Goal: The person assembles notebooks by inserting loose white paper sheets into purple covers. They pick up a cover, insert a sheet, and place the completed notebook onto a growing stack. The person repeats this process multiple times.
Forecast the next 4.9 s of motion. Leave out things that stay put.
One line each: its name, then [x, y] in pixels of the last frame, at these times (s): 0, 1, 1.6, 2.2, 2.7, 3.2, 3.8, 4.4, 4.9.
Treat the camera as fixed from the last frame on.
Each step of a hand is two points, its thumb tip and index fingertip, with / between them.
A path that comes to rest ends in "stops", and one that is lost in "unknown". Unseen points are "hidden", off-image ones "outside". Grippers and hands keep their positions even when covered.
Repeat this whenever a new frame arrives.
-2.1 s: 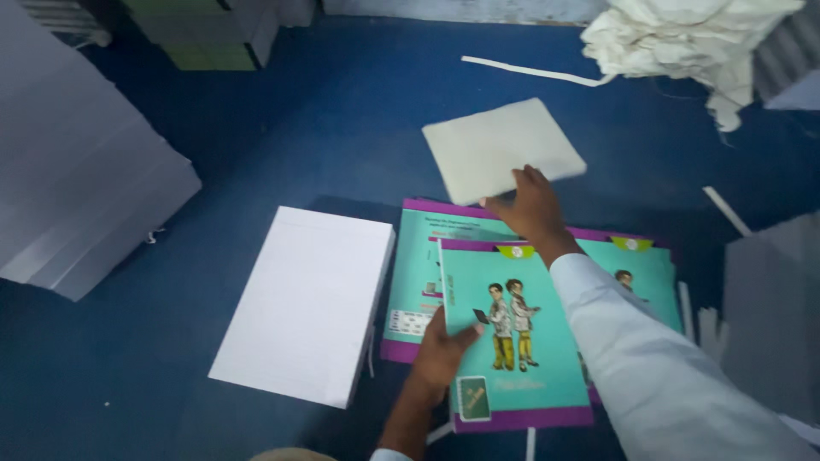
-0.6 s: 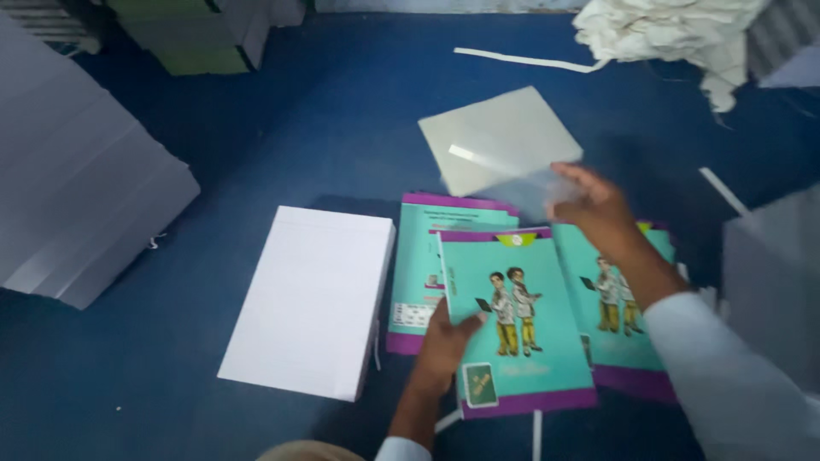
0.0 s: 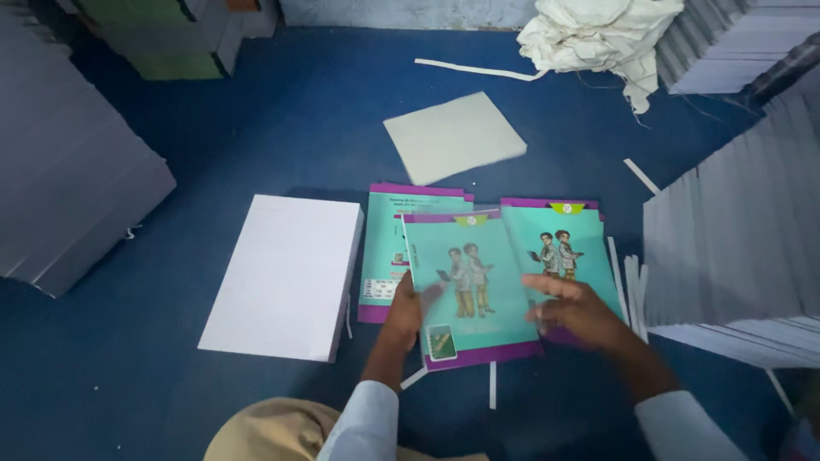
teal and purple notebook: [470, 289] [470, 288] [468, 287] [469, 287] [496, 276] [521, 241] stops
translucent plastic sheet: [471, 282] [468, 282] [467, 283] [469, 284] [496, 273] [521, 243] stops
left hand: [441, 285]/[437, 269] [415, 263]/[421, 269] [415, 264]/[420, 269] [443, 281]/[435, 268] [466, 275]/[460, 248] [472, 258]/[465, 241] [475, 254]/[443, 222] [474, 253]/[445, 220] [473, 252]/[453, 232]
right hand: [537, 311]/[523, 278] [526, 315]/[520, 290] [513, 324]/[513, 292] [511, 331]/[516, 297] [526, 286]/[541, 258] [537, 265]/[563, 236] [541, 264]/[555, 239] [549, 261]/[561, 235] [545, 258]/[564, 230]

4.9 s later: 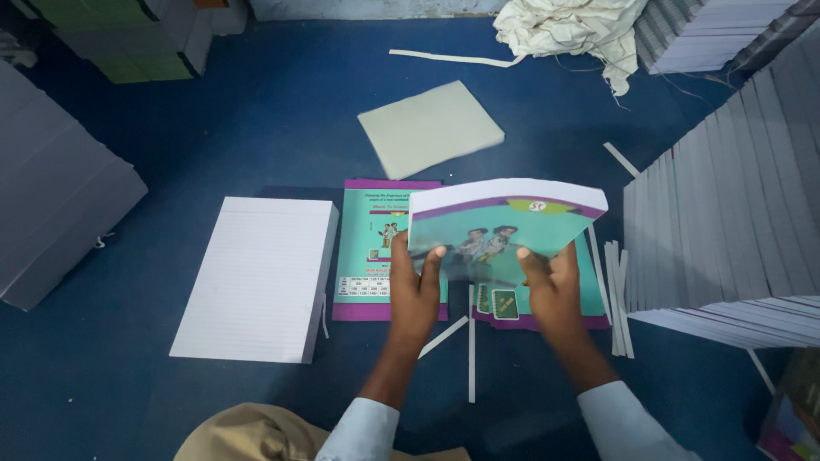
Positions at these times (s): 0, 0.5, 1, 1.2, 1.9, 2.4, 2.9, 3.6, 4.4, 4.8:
teal and purple notebook: [496, 234] [491, 237] [494, 238] [491, 236] [480, 223] [469, 260] [453, 273] [456, 267] [472, 262] [481, 260]
translucent plastic sheet: [496, 237] [491, 240] [494, 241] [491, 238] [480, 223] [469, 260] [453, 273] [456, 267] [472, 262] [481, 260]
left hand: [442, 248]/[424, 229] [449, 251]/[413, 220] [446, 253]/[425, 233] [445, 251]/[423, 230] [448, 250]/[428, 233] [458, 289]/[441, 276] [449, 295]/[434, 284] [448, 289]/[435, 281] [364, 256]/[394, 246] [413, 259]/[412, 248]
right hand: [518, 251]/[538, 221] [515, 255]/[532, 224] [516, 252]/[533, 227] [514, 253]/[536, 229] [514, 227]/[527, 198] [486, 226]/[481, 189] [469, 247]/[466, 201] [529, 270]/[520, 278] [533, 274]/[524, 268] [541, 272]/[538, 250]

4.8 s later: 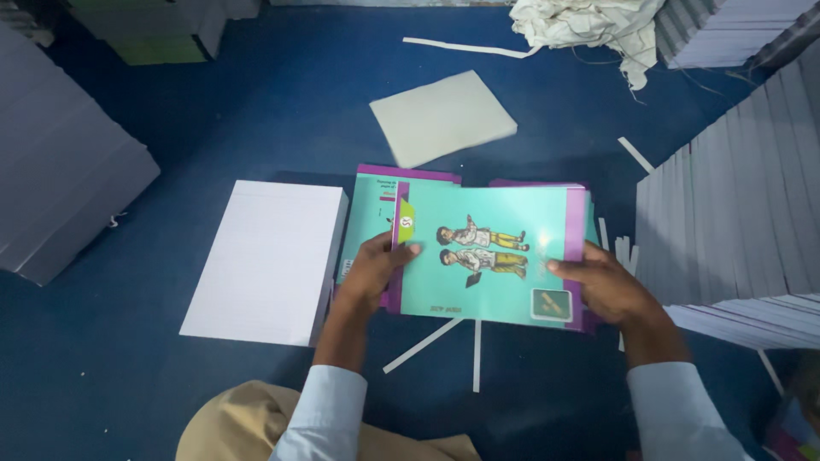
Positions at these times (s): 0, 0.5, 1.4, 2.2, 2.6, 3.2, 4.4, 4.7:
teal and purple notebook: [487, 252] [493, 225] [491, 236] [488, 232] [488, 232] [472, 268] [481, 260] [473, 266]
translucent plastic sheet: [487, 252] [493, 228] [491, 239] [488, 234] [487, 235] [472, 268] [481, 260] [473, 266]
left hand: [418, 248]/[418, 238] [418, 235]/[416, 224] [420, 237]/[404, 217] [420, 239]/[403, 218] [422, 241]/[402, 221] [416, 244]/[408, 234] [424, 226]/[423, 210] [428, 228]/[427, 212]
right hand: [546, 265]/[544, 244] [545, 251]/[550, 238] [557, 248]/[560, 233] [540, 247]/[554, 228] [537, 247]/[551, 227] [530, 268]/[533, 253] [541, 286]/[534, 264] [537, 292]/[532, 274]

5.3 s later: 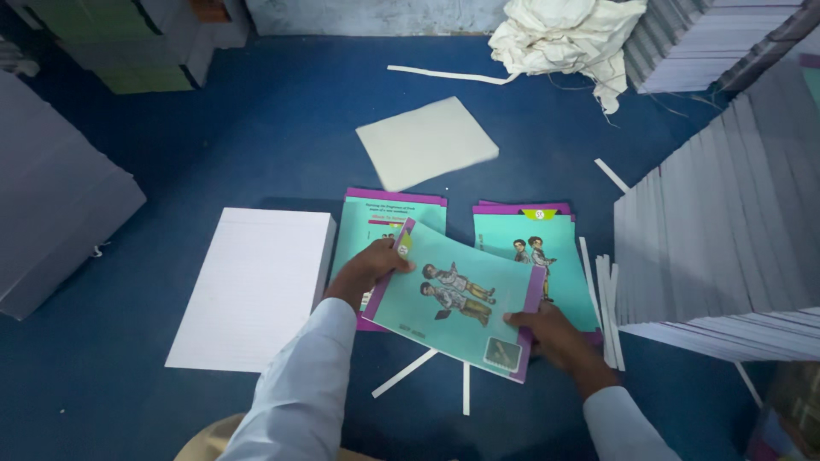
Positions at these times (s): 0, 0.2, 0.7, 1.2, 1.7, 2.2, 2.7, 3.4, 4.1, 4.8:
teal and purple notebook: [457, 297] [456, 297] [462, 290] [503, 264] [581, 202] outside outside outside outside outside
translucent plastic sheet: [457, 297] [456, 297] [462, 290] [503, 264] [581, 202] outside outside outside outside outside
left hand: [412, 266]/[411, 252] [412, 266]/[411, 254] [414, 261]/[414, 249] [394, 197]/[412, 218] [454, 209]/[464, 210] [656, 83]/[642, 88] outside [815, 121]/[803, 127] [806, 122]/[793, 127] [808, 122]/[795, 127]
right hand: [506, 315]/[512, 305] [514, 316]/[515, 307] [523, 306]/[517, 292] [585, 295]/[570, 274] [659, 272]/[647, 247] outside outside outside outside outside

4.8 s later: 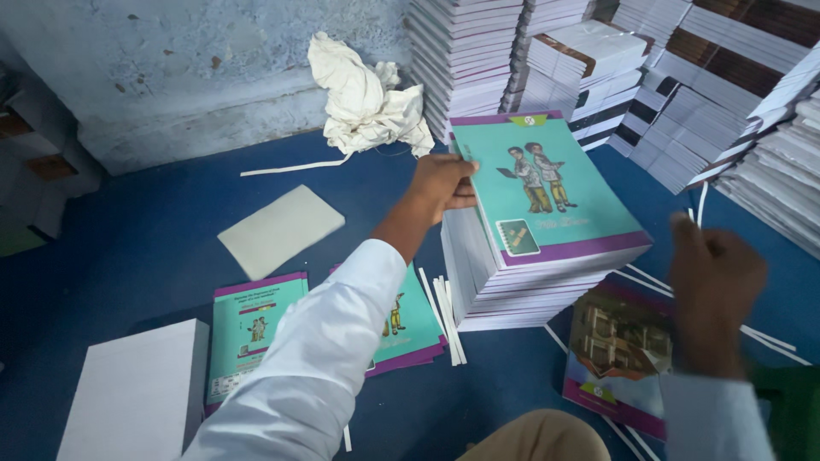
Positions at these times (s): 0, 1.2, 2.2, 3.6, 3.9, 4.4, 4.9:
left hand: [476, 166]/[477, 168] [497, 164]/[475, 169] [514, 164]/[496, 176] [504, 167]/[494, 170] [491, 171]/[489, 173] [495, 166]/[495, 171] [500, 148]/[514, 166]
right hand: [675, 221]/[670, 259] [612, 188]/[616, 207] [612, 144]/[598, 184] [593, 184]/[587, 193] [593, 184]/[589, 193] [595, 179]/[590, 194] [627, 147]/[602, 188]

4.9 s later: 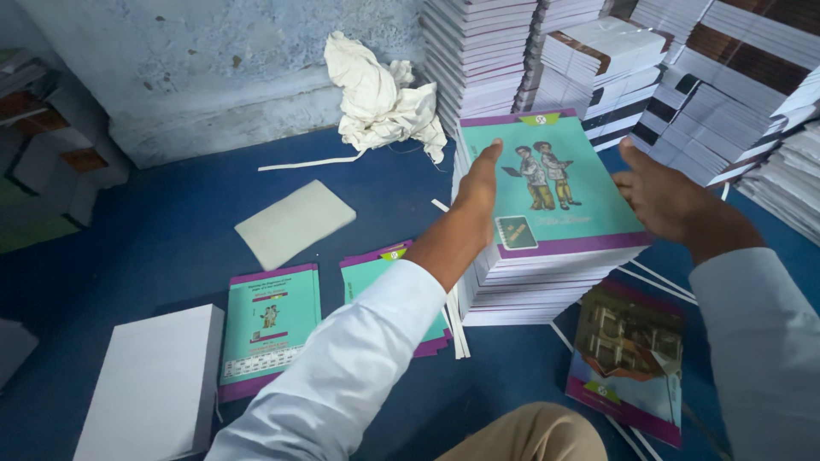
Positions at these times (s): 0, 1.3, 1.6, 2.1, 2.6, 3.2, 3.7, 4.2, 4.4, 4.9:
left hand: [500, 142]/[516, 161] [444, 176]/[451, 185] [372, 215]/[373, 223] [302, 317]/[306, 314] [294, 380]/[291, 363] [215, 366]/[187, 362] [208, 363]/[195, 357] [207, 369]/[195, 364] [210, 368]/[193, 369] [198, 369]/[181, 371]
right hand: [627, 142]/[605, 184] [518, 171]/[532, 155] [421, 229]/[433, 200] [355, 328]/[359, 311] [383, 366]/[384, 349] [393, 363]/[397, 356] [388, 367]/[392, 354] [387, 367]/[394, 357] [389, 366]/[395, 357] [387, 354]/[390, 350]

